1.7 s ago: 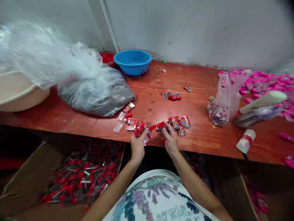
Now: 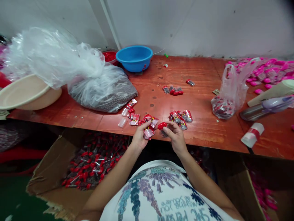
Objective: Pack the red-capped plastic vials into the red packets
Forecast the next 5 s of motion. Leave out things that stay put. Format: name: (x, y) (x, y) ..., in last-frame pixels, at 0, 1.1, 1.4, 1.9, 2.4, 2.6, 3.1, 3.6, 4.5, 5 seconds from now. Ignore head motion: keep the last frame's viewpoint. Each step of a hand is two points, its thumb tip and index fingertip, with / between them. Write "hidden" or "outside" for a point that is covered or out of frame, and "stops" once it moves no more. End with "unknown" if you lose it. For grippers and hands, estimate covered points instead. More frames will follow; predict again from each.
red-capped plastic vial: (163, 128) (157, 130) (157, 131) (156, 130) stops
bunch of red packets: (147, 128) (144, 126) (143, 127) (142, 130) stops
left hand: (151, 121)/(152, 120) (150, 125)/(149, 125) (149, 127)/(149, 126) (149, 130)/(150, 128) (149, 131)/(148, 128) (149, 132)/(148, 128) (149, 131)/(148, 128) (149, 133)/(148, 129) (148, 136)/(146, 131) (150, 133)/(146, 132)
right hand: (164, 129)/(165, 123) (157, 131)/(157, 127) (156, 133)/(156, 129) (156, 132)/(156, 127) (156, 132)/(155, 128) (156, 132)/(155, 128) (156, 132)/(155, 129) (156, 132)/(155, 129) (152, 136)/(151, 128) (153, 133)/(153, 127)

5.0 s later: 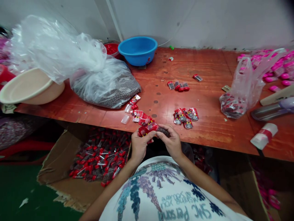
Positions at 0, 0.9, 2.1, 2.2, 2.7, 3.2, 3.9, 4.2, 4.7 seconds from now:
red-capped plastic vial: (160, 130) (158, 129) (158, 125) (157, 127) (157, 126) (157, 125) (155, 118) (146, 113) (134, 119)
bunch of red packets: (146, 130) (146, 130) (143, 124) (142, 124) (144, 125) (144, 123) (131, 111) (140, 119) (137, 122)
left hand: (155, 132)/(151, 130) (152, 130)/(151, 131) (152, 126)/(151, 122) (152, 127)/(151, 121) (153, 127)/(152, 129) (147, 121)/(150, 126) (135, 110)/(139, 111) (146, 117)/(145, 111) (138, 118)/(139, 111)
right hand: (158, 132)/(158, 126) (159, 131)/(159, 126) (158, 129)/(159, 123) (157, 130)/(158, 124) (157, 130)/(157, 124) (156, 126)/(155, 118) (157, 119)/(158, 114) (148, 114)/(149, 107) (138, 115)/(136, 111)

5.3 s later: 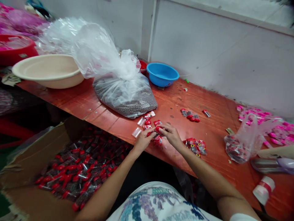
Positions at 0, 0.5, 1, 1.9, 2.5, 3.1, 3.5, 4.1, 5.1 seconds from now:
red-capped plastic vial: (151, 133) (149, 129) (148, 134) (142, 138) (154, 144) (160, 147) (164, 149) (170, 158) (179, 152)
bunch of red packets: (158, 140) (158, 140) (158, 140) (158, 140) (163, 139) (165, 144) (167, 143) (160, 160) (160, 153)
red packet: (158, 130) (163, 121) (192, 30) hidden hidden hidden hidden hidden hidden
left hand: (156, 134)/(157, 129) (154, 128)/(153, 124) (152, 132)/(150, 126) (146, 136)/(146, 133) (161, 144)/(161, 139) (167, 146)/(166, 142) (168, 147)/(166, 145) (168, 152)/(171, 154) (169, 154)/(167, 150)
right hand: (159, 129)/(157, 127) (168, 120)/(165, 119) (175, 59)/(177, 49) (151, 124)/(148, 120) (167, 144)/(164, 134) (164, 153)/(166, 139) (165, 157)/(170, 139) (166, 171)/(170, 148) (172, 155)/(174, 151)

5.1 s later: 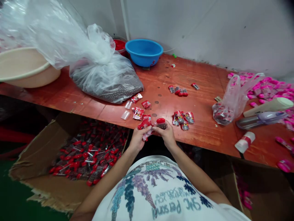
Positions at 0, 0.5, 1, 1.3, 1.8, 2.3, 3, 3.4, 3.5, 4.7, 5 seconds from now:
red-capped plastic vial: (161, 123) (161, 125) (159, 125) (157, 125) (159, 127) (157, 124) (163, 121) (164, 121) (165, 120) (170, 116) (170, 116)
bunch of red packets: (145, 128) (145, 125) (145, 124) (144, 123) (145, 122) (144, 121) (152, 118) (153, 120) (152, 123) (148, 113) (149, 115)
red-capped plastic vial: (185, 93) (185, 93) (185, 93) (185, 93) (185, 93) (185, 93) (185, 93) (185, 93) (185, 93) (185, 95) (186, 104)
left hand: (151, 127)/(150, 124) (148, 120)/(146, 119) (149, 119)/(147, 118) (150, 119)/(148, 118) (154, 124)/(151, 121) (154, 124)/(149, 117) (161, 122)/(158, 116) (162, 122)/(160, 118) (159, 121)/(157, 117) (150, 108)/(149, 107) (150, 109)/(150, 108)
right hand: (154, 127)/(158, 123) (160, 126)/(160, 123) (158, 127)/(157, 124) (156, 128)/(156, 123) (156, 130)/(157, 125) (160, 129)/(160, 120) (164, 125)/(165, 117) (165, 124)/(165, 123) (168, 123)/(170, 122) (185, 94)/(184, 93) (187, 103)/(187, 103)

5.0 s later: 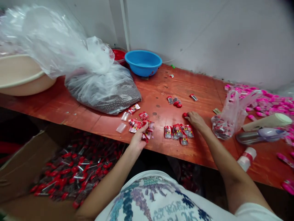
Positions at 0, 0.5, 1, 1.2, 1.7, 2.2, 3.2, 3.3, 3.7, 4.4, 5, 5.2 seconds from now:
bunch of red packets: (147, 130) (146, 134) (143, 135) (143, 135) (142, 134) (143, 132) (140, 132) (141, 133) (141, 134) (145, 132) stops
red-capped plastic vial: (186, 115) (159, 134) (158, 137) stops
left hand: (148, 124)/(148, 123) (150, 127)/(147, 127) (149, 130)/(145, 128) (148, 130)/(145, 129) (147, 129)/(144, 128) (150, 131)/(146, 128) (151, 135)/(145, 128) (151, 135)/(146, 127) (152, 136)/(145, 125) (155, 138)/(150, 131) stops
right hand: (186, 116)/(187, 116) (160, 134)/(157, 126) (160, 134)/(157, 127) (159, 136)/(156, 129) (160, 136)/(159, 130) (158, 137)/(157, 130) (155, 141)/(152, 135) (155, 141)/(153, 135) (154, 142)/(155, 138) (155, 140)/(160, 134) (157, 144)/(155, 133) (157, 145)/(156, 134)

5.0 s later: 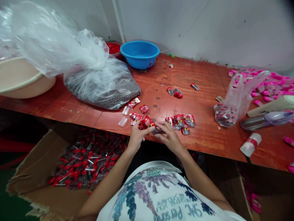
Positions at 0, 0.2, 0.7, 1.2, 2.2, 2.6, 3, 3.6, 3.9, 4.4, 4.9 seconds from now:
bunch of red packets: (144, 124) (144, 124) (147, 126) (153, 130) (148, 121) (148, 124) (149, 125) (147, 124) (143, 123) stops
red-capped plastic vial: (156, 128) (156, 129) (157, 127) (163, 125) (175, 122) stops
red-capped plastic vial: (180, 95) (180, 95) (180, 95) (180, 95) (179, 93) (179, 100) (158, 125) (157, 129) (156, 129) (156, 129) (156, 126)
left hand: (155, 128)/(150, 124) (155, 128)/(149, 124) (158, 129)/(153, 125) (159, 126)/(160, 124) (149, 114)/(148, 113) (146, 116)/(147, 116) (150, 117)/(149, 117) (150, 119)/(147, 118) (150, 120)/(146, 119) (154, 122)/(150, 118) (153, 124)/(148, 114)
right hand: (157, 134)/(154, 123) (157, 135)/(156, 125) (157, 134)/(159, 122) (169, 128)/(167, 123) (180, 96)/(174, 93) (179, 102)/(177, 101) (160, 123)/(159, 118) (159, 125)/(160, 122) (160, 124)/(161, 122) (158, 128)/(160, 126) (158, 131)/(156, 122)

